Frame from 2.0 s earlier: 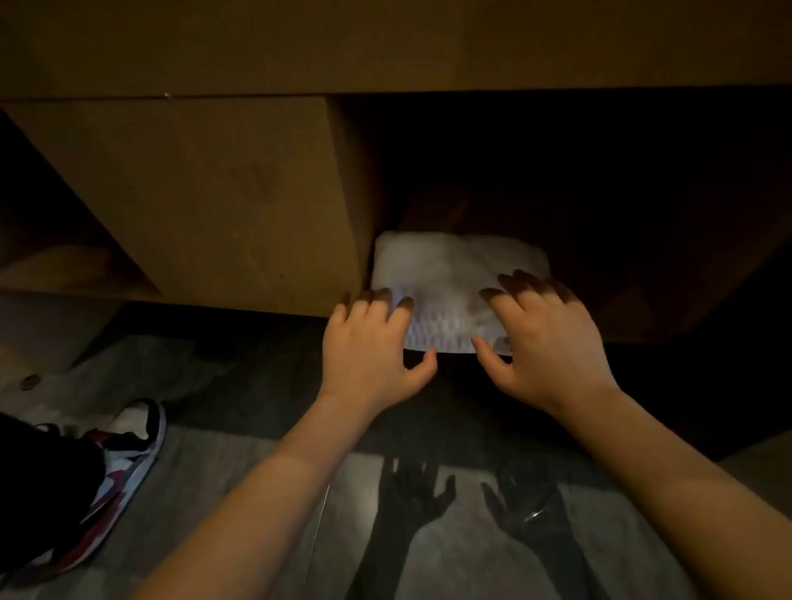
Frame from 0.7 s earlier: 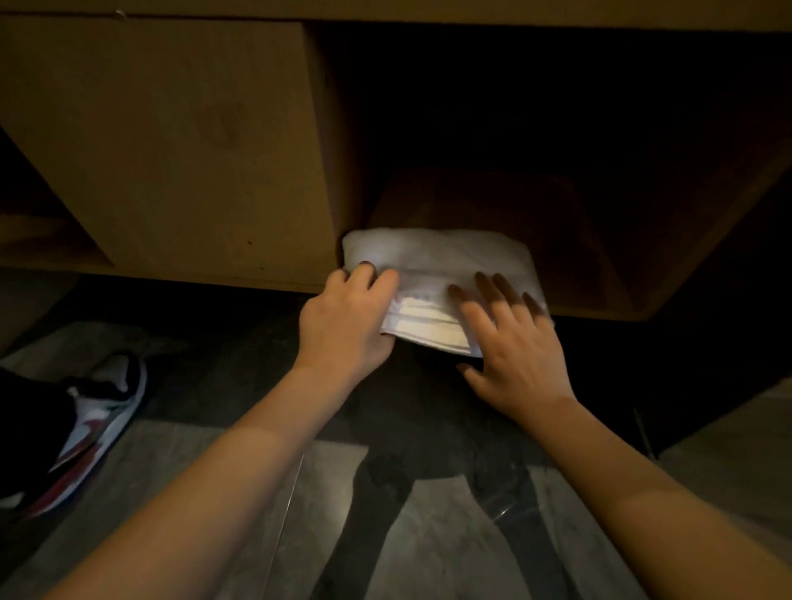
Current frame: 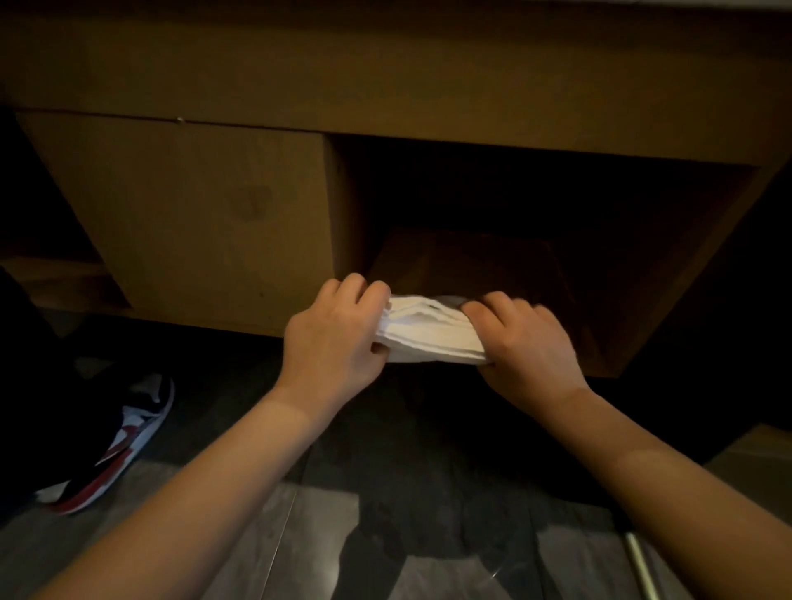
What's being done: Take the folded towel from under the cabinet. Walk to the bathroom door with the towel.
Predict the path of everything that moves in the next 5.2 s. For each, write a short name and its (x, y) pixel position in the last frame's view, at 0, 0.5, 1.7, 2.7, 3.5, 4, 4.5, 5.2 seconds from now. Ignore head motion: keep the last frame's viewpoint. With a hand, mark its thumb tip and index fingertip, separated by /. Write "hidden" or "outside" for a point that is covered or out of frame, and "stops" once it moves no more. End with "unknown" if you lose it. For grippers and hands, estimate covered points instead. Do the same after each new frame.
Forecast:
white towel: (431, 330) (423, 256) hidden hidden hidden hidden hidden hidden
left hand: (381, 349)/(383, 304) (360, 255)/(362, 203) unknown
right hand: (478, 354)/(473, 312) (480, 276)/(474, 231) outside unknown

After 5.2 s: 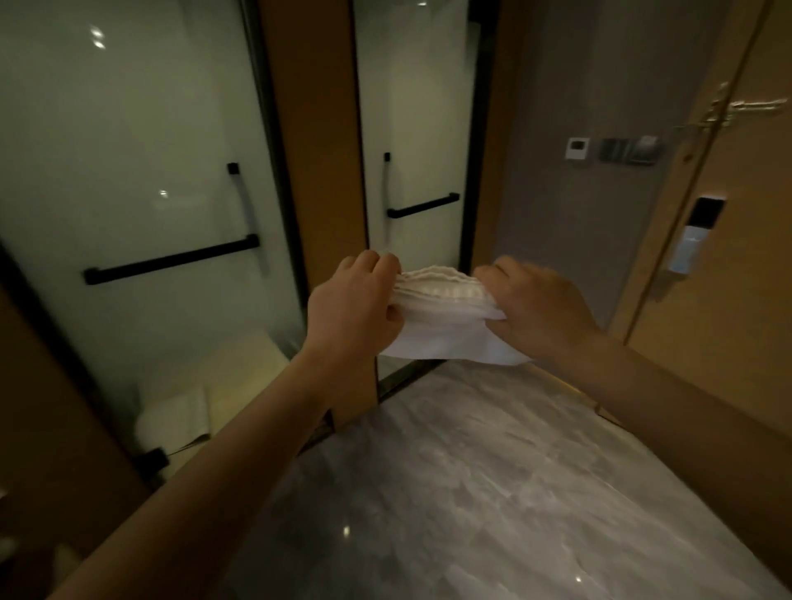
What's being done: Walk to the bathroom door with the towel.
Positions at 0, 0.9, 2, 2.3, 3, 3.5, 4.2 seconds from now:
white towel: (442, 315) (190, 327) (200, 330) (195, 326) (157, 305) (170, 298) (193, 315)
left hand: (390, 305)/(392, 275) (133, 328)/(120, 301) (158, 339)/(138, 318) (151, 338)/(136, 318) (119, 316)/(107, 299) (142, 313)/(131, 295) (170, 326)/(161, 313)
right hand: (492, 312)/(482, 286) (238, 306)/(227, 288) (237, 299)/(222, 293) (229, 299)/(214, 292) (187, 287)/(179, 281) (202, 284)/(192, 280) (218, 305)/(205, 297)

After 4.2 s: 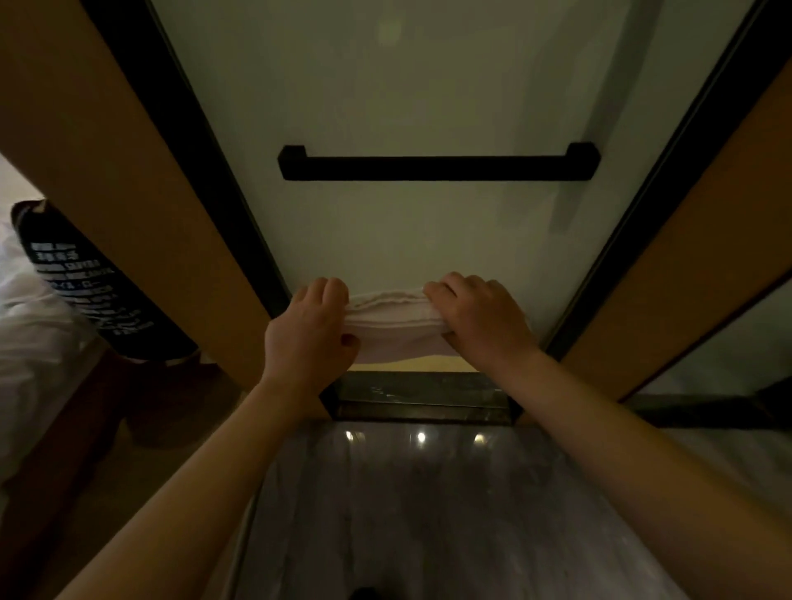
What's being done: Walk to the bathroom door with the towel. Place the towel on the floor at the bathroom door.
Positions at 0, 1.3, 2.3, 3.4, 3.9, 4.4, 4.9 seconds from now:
white towel: (396, 325) (428, 380) (419, 430) (420, 451) (419, 460) stops
left hand: (351, 334)/(343, 304) (404, 390)/(400, 370) (403, 440)/(402, 424) (399, 472)/(400, 454) (398, 476)/(400, 457) (406, 472)/(406, 455) (414, 466)/(411, 449)
right hand: (450, 317)/(431, 286) (458, 380)/(448, 360) (439, 438)/(433, 423) (431, 474)/(425, 457) (415, 475)/(420, 458) (417, 472)/(415, 453) (439, 447)/(433, 439)

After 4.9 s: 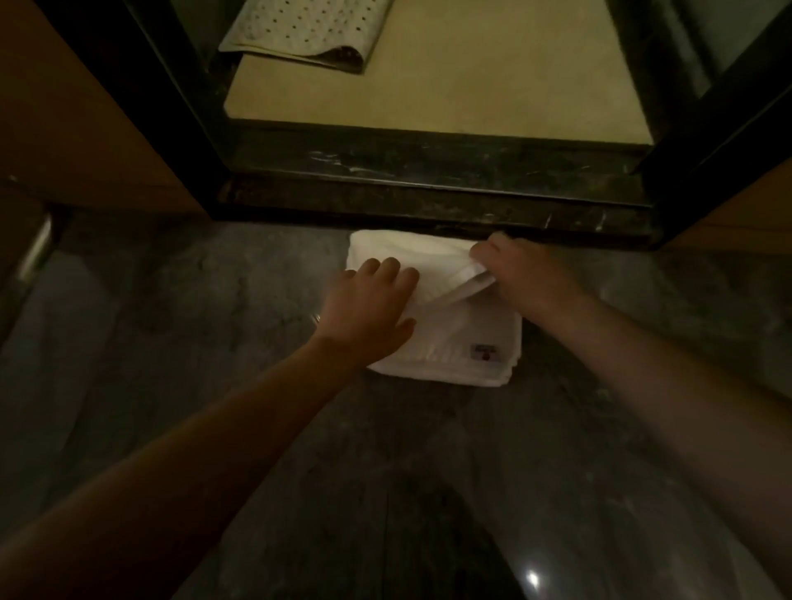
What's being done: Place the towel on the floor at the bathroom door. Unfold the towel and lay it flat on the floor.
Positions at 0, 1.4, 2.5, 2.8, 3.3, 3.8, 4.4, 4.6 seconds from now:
white towel: (436, 309) (451, 305) (491, 311) (486, 315) (487, 321) (482, 321) (482, 304) (479, 304)
left hand: (415, 318)/(409, 272) (512, 288)/(518, 274) (373, 254)/(377, 228) (355, 281)/(356, 254) (446, 281)/(466, 257) (431, 317)/(444, 302) (400, 280)/(406, 265) (393, 286)/(403, 270)
right hand: (487, 275)/(473, 255) (517, 330)/(522, 334) (629, 295)/(642, 294) (627, 309)/(635, 303) (533, 285)/(524, 258) (482, 301)/(468, 283) (524, 276)/(520, 265) (540, 276)/(533, 266)

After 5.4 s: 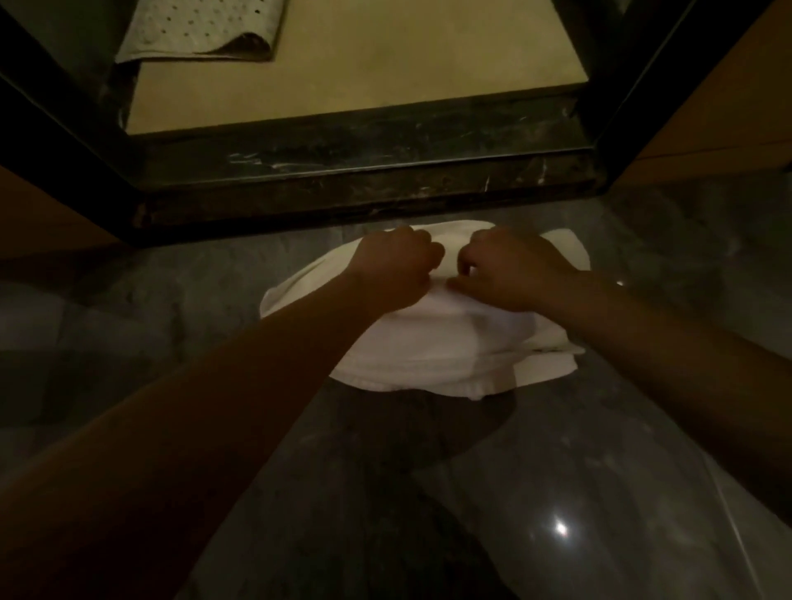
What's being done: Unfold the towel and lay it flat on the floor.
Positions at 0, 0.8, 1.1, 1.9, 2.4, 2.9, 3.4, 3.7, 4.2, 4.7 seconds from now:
white towel: (433, 317) (422, 310) (385, 324) (334, 362) (336, 368) (349, 354) (357, 337) (357, 341) (351, 329) (334, 328)
left hand: (431, 270)/(435, 256) (375, 269)/(370, 261) (302, 264)/(293, 260) (308, 296)/(315, 270) (311, 301)/(328, 280) (270, 280)/(275, 270) (260, 251)/(258, 238) (303, 273)/(296, 262) (180, 373)/(175, 362) (188, 437)/(177, 426)
right hand: (443, 278)/(463, 277) (447, 299)/(455, 279) (439, 300)/(439, 277) (400, 277)/(390, 275) (422, 290)/(407, 289) (471, 256)/(470, 252) (508, 227)/(491, 211) (461, 245)/(452, 238) (244, 346)/(228, 339) (202, 383)/(179, 381)

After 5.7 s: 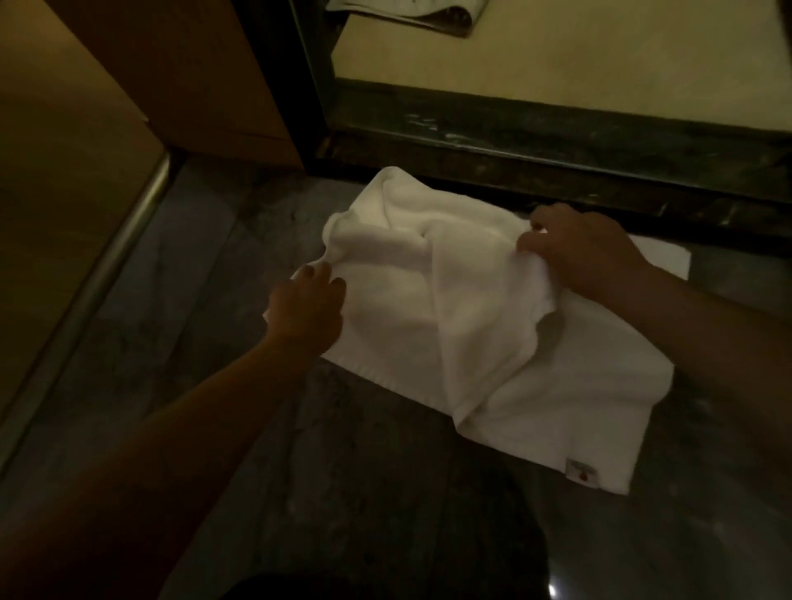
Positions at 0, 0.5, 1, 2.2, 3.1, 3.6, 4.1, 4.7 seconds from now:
white towel: (483, 324) (483, 323) (486, 318) (470, 311) (485, 300) (488, 309) (482, 304) (478, 318)
left hand: (338, 306)/(335, 288) (432, 332)/(424, 319) (403, 325)/(406, 317) (488, 360)/(477, 331) (426, 322)/(429, 306) (463, 334)/(456, 308) (502, 355)/(504, 343) (407, 355)/(408, 346)
right hand: (541, 261)/(524, 238) (466, 315)/(439, 299) (535, 275)/(520, 266) (528, 352)/(513, 343) (674, 331)/(660, 315) (654, 330)/(635, 309) (591, 362)/(572, 350) (586, 412)/(570, 402)

